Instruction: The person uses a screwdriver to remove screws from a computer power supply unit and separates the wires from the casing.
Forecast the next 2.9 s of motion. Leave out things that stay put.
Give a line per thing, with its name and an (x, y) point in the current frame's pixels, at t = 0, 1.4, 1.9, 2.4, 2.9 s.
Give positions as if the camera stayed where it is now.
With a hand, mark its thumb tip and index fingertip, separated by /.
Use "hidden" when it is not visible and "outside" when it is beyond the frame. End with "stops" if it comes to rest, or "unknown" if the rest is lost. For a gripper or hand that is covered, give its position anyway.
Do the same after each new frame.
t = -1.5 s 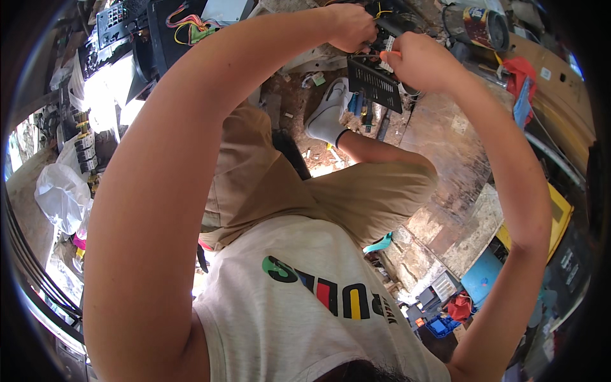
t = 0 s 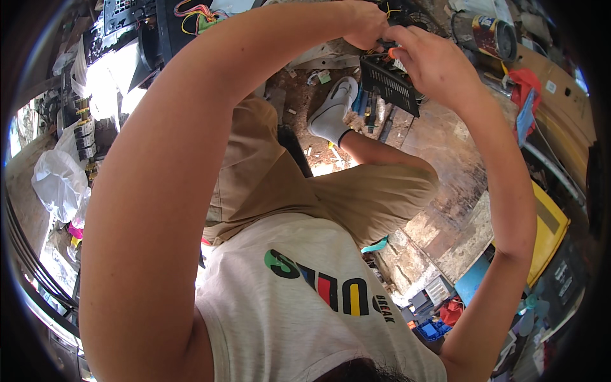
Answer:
orange-handled screwdriver: (392, 53) (398, 48) (397, 50) (403, 44) (496, 100)
open metal power supply unit with vented casing: (391, 69) (393, 68) (393, 69) (393, 69) (401, 60)
left hand: (377, 45)/(372, 38) (377, 45)/(373, 39) (377, 43)/(372, 36) (383, 45)/(376, 35) (401, 25)/(393, 17)
right hand: (399, 55)/(393, 37) (397, 51)/(396, 34) (397, 49)/(396, 35) (411, 46)/(400, 23) (494, 117)/(487, 106)

